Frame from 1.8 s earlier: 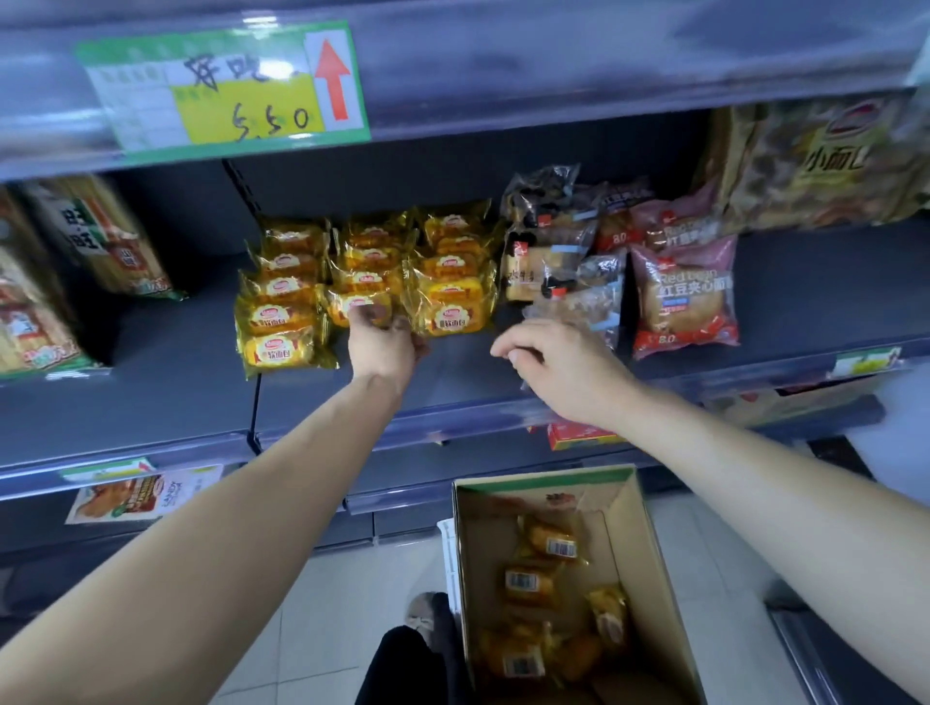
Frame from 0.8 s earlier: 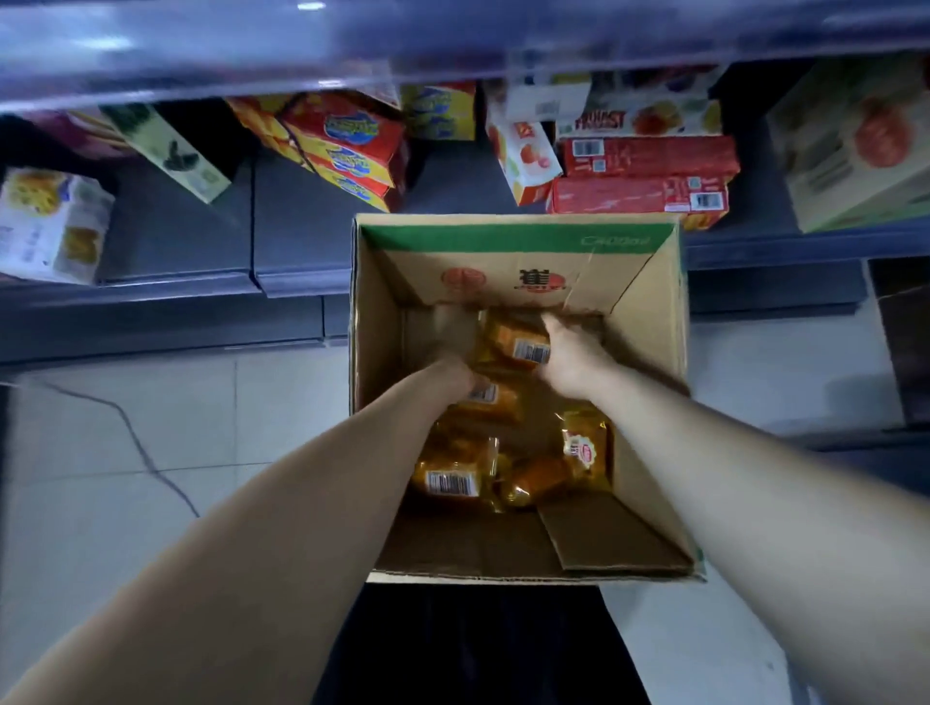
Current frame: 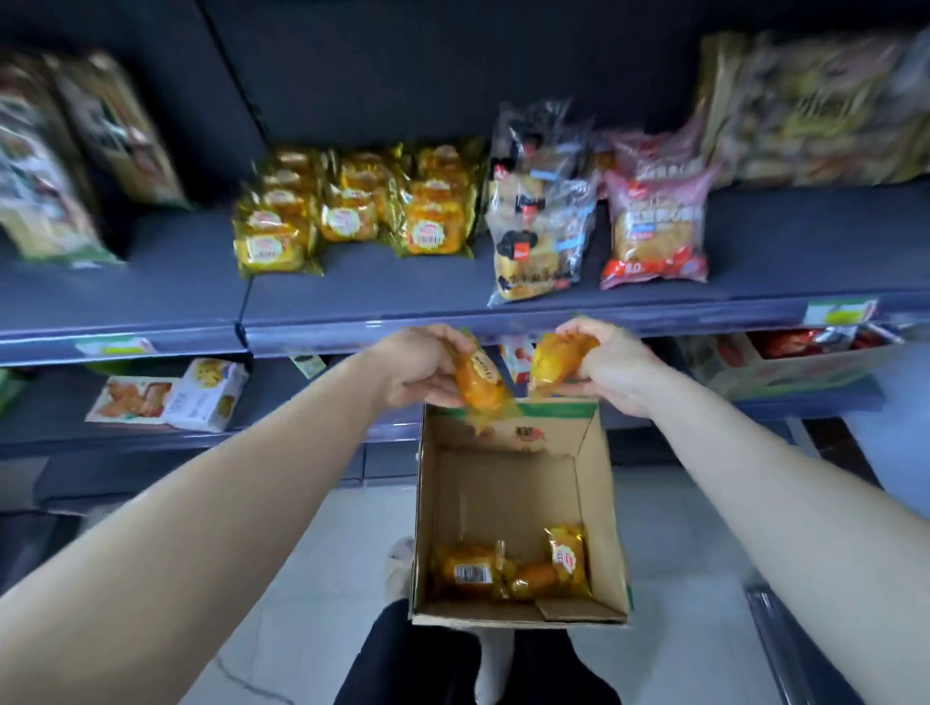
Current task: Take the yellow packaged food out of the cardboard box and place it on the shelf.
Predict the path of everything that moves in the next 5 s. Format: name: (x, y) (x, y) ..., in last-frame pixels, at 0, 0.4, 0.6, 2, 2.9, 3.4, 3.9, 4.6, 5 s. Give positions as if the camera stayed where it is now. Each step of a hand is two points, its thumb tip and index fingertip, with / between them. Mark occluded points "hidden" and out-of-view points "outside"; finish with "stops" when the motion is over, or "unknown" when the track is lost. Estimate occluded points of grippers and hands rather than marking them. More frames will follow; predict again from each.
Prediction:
yellow wrapped bun: (558, 359) (512, 249) (488, 226) (369, 241) (338, 244) (349, 246) stops
yellow wrapped bun: (481, 381) (396, 264) (358, 238) (211, 271) (265, 274) (273, 280) (240, 248) (252, 274) (240, 274)
left hand: (446, 372)/(468, 354) (385, 265)/(363, 195) (350, 248)/(314, 193) (217, 290)/(213, 256) (245, 282)/(236, 244) (252, 280)/(257, 241) (246, 259)/(195, 240) (239, 270)/(206, 274) (230, 275)/(169, 271)
right hand: (585, 376)/(549, 339) (492, 245)/(481, 192) (459, 228)/(471, 116) (348, 228)/(334, 198) (326, 214)/(316, 198) (396, 243)/(382, 240) (377, 251)/(362, 251) (407, 281)/(392, 281) (419, 293)/(403, 294)

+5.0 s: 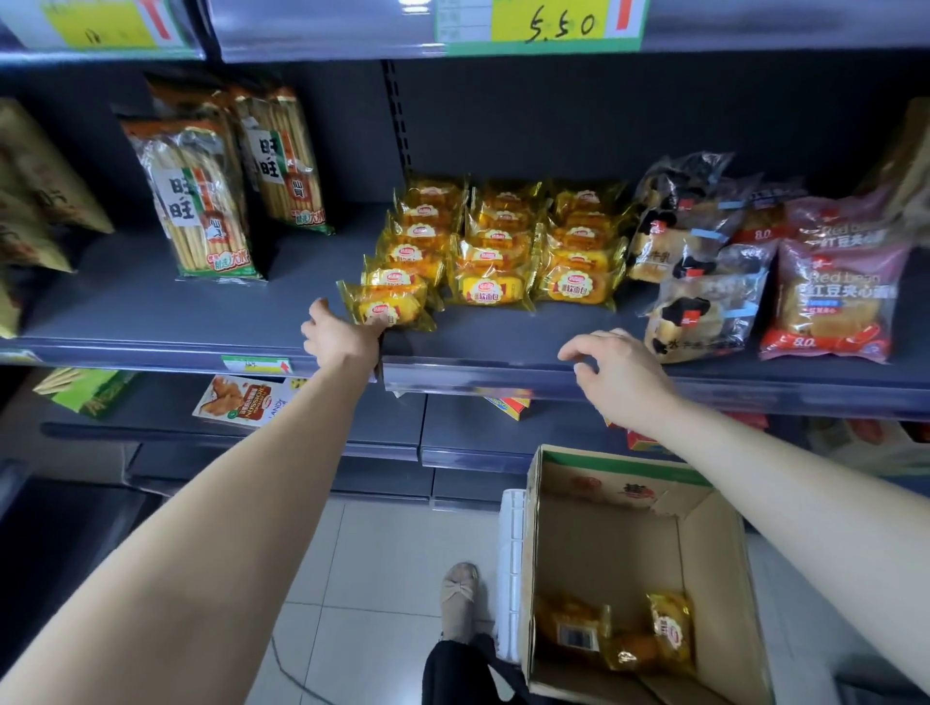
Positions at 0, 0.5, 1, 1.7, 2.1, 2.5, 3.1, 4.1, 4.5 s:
yellow wrapped bun: (574, 631) (574, 631) (585, 637) (611, 507) (561, 389) (500, 297) (405, 277) (432, 291) (468, 287)
yellow wrapped bun: (631, 651) (631, 651) (633, 653) (703, 525) (764, 377) (676, 291) (568, 294) (489, 314) (489, 314)
left hand: (381, 312)/(322, 301) (619, 520)/(619, 509) (579, 645)/(580, 628) (639, 477)/(644, 498) (586, 335)/(597, 363) (508, 304)/(518, 297) (408, 273)/(412, 246) (439, 309)/(423, 264) (464, 306)/(458, 239)
right hand: (582, 354)/(559, 350) (670, 512)/(649, 507) (662, 641)/(631, 613) (681, 516)/(673, 508) (772, 331)/(717, 381) (677, 275)/(653, 280) (546, 300)/(558, 264) (522, 255)/(511, 249) (563, 265)/(550, 262)

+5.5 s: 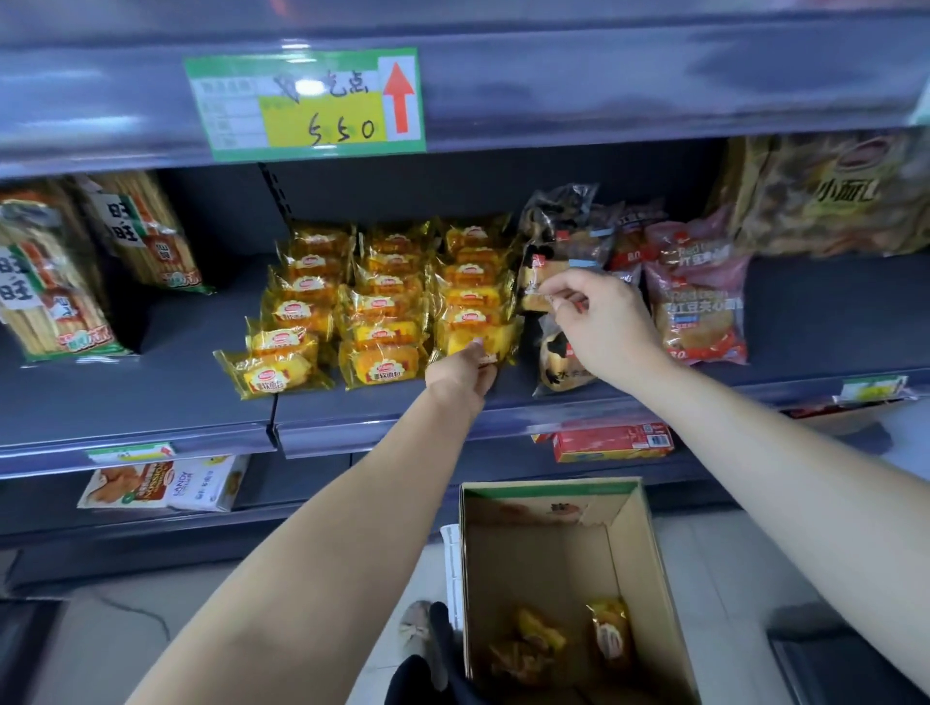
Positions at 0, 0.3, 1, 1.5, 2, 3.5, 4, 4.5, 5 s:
yellow wrapped bun: (477, 340) (481, 360) (474, 349) stops
yellow wrapped bun: (609, 632) (609, 632) (609, 632) (614, 650) (595, 571) (459, 368) (477, 379) (468, 383) (479, 382)
yellow wrapped bun: (539, 631) (539, 631) (539, 631) (539, 633) (551, 603) (347, 398) (374, 395) stops
left hand: (486, 347)/(485, 351) (469, 366)/(474, 367) (542, 543)/(552, 540) (523, 608)/(508, 576) (538, 567)/(524, 573) (312, 380)/(308, 391) (346, 367)/(341, 375) (343, 360)/(311, 368) (532, 574)/(544, 576)
right hand: (563, 291)/(539, 284) (583, 329)/(557, 320) (607, 523)/(590, 520) (601, 627)/(598, 588) (586, 570)/(598, 565) (461, 371)/(439, 359) (446, 361)/(429, 343) (463, 351)/(445, 344) (561, 569)/(550, 567)

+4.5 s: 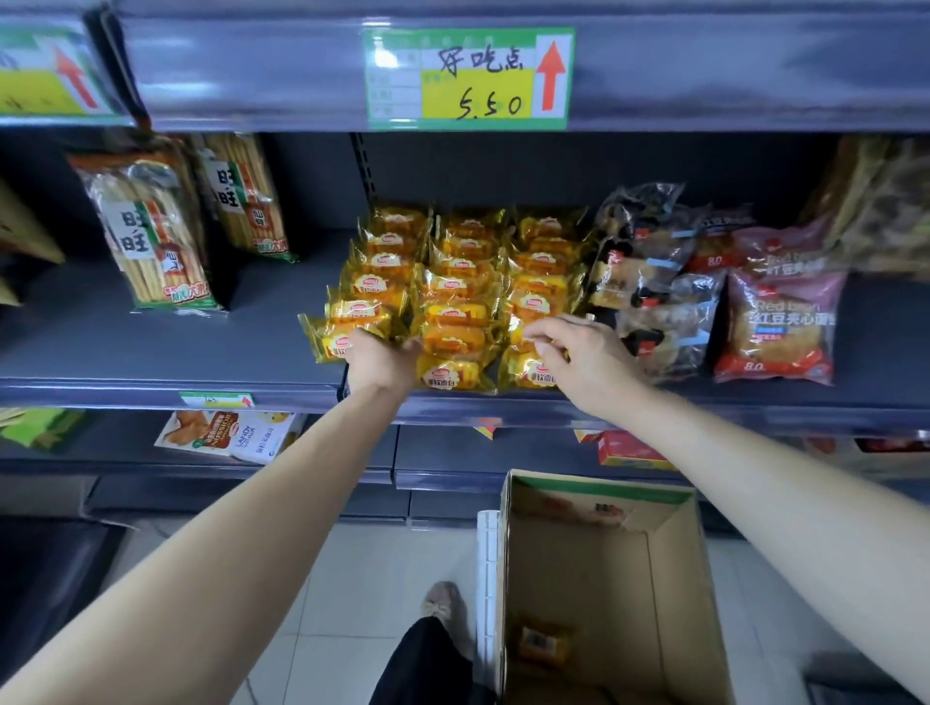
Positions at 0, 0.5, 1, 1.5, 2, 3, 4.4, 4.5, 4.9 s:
yellow wrapped bun: (542, 644) (542, 644) (555, 649) (599, 598) (500, 477) (352, 366) stops
left hand: (417, 335)/(385, 339) (577, 566)/(589, 570) (538, 624)/(537, 644) (583, 573)/(585, 569) (497, 447)/(514, 432) (315, 373)/(310, 375) (314, 267)/(340, 284) (321, 261)/(348, 280) (318, 263)/(351, 281)
right hand: (539, 337)/(521, 329) (606, 566)/(594, 562) (632, 610)/(617, 606) (662, 558)/(644, 560) (539, 417)/(534, 400) (394, 341)/(387, 334) (399, 256)/(412, 282) (401, 253)/(414, 280) (411, 246)/(415, 274)

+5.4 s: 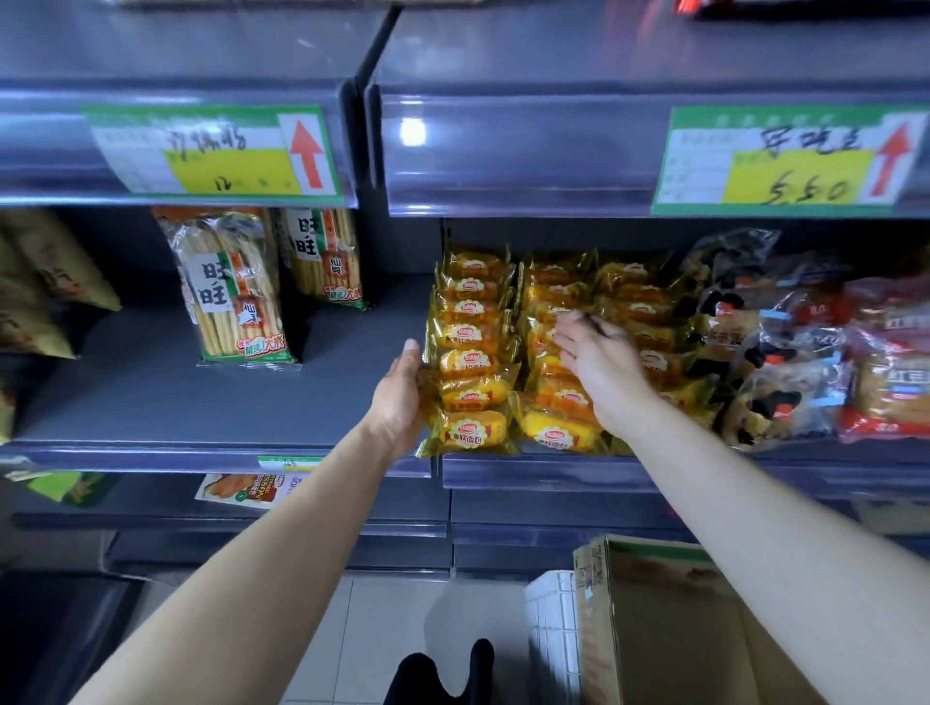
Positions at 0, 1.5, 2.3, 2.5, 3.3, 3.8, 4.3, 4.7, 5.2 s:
clear bread pack with black cow print: (785, 403) (785, 403) (785, 403) (785, 403) (822, 396) stops
left hand: (413, 342)/(435, 364) (550, 427)/(546, 380) (643, 439)/(629, 352) (648, 433)/(637, 353) (686, 351)/(624, 308) (661, 347)/(624, 319) (661, 330)/(609, 306) (658, 328)/(606, 301) (663, 313)/(610, 293)
right hand: (564, 311)/(550, 320) (626, 412)/(640, 364) (730, 366)/(719, 348) (722, 371)/(717, 357) (724, 335)/(707, 347) (724, 327)/(707, 334) (720, 312)/(697, 319) (717, 308)/(701, 312) (714, 288)/(699, 299)

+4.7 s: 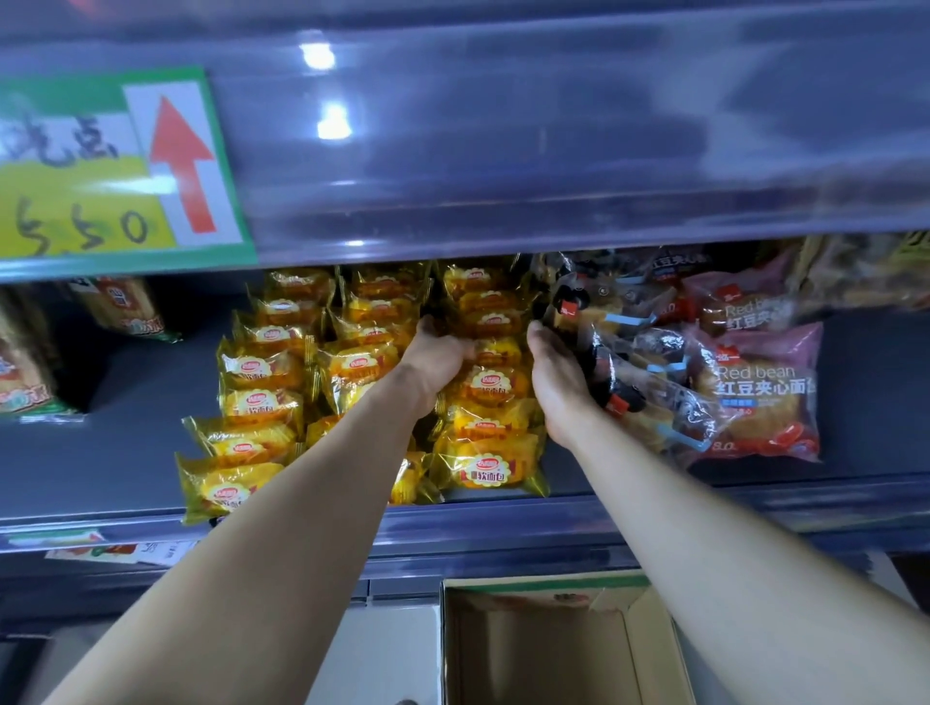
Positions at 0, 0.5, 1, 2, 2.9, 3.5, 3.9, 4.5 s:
clear bread pack with black cow print: (654, 408) (660, 407) (658, 398) (652, 419) (657, 427) (638, 424) (628, 427) (628, 427)
left hand: (479, 346)/(438, 315) (485, 327)/(443, 304) (481, 319)/(475, 294) (472, 470)/(447, 379) (648, 469)/(617, 340) (646, 441)/(569, 322) (618, 288)/(579, 301) (578, 258)/(578, 263)
right hand: (537, 319)/(538, 321) (534, 295)/(539, 305) (524, 284)/(518, 308) (540, 368)/(537, 379) (716, 413)/(743, 400) (718, 341)/(670, 356) (722, 278)/(659, 308) (676, 266)/(628, 289)

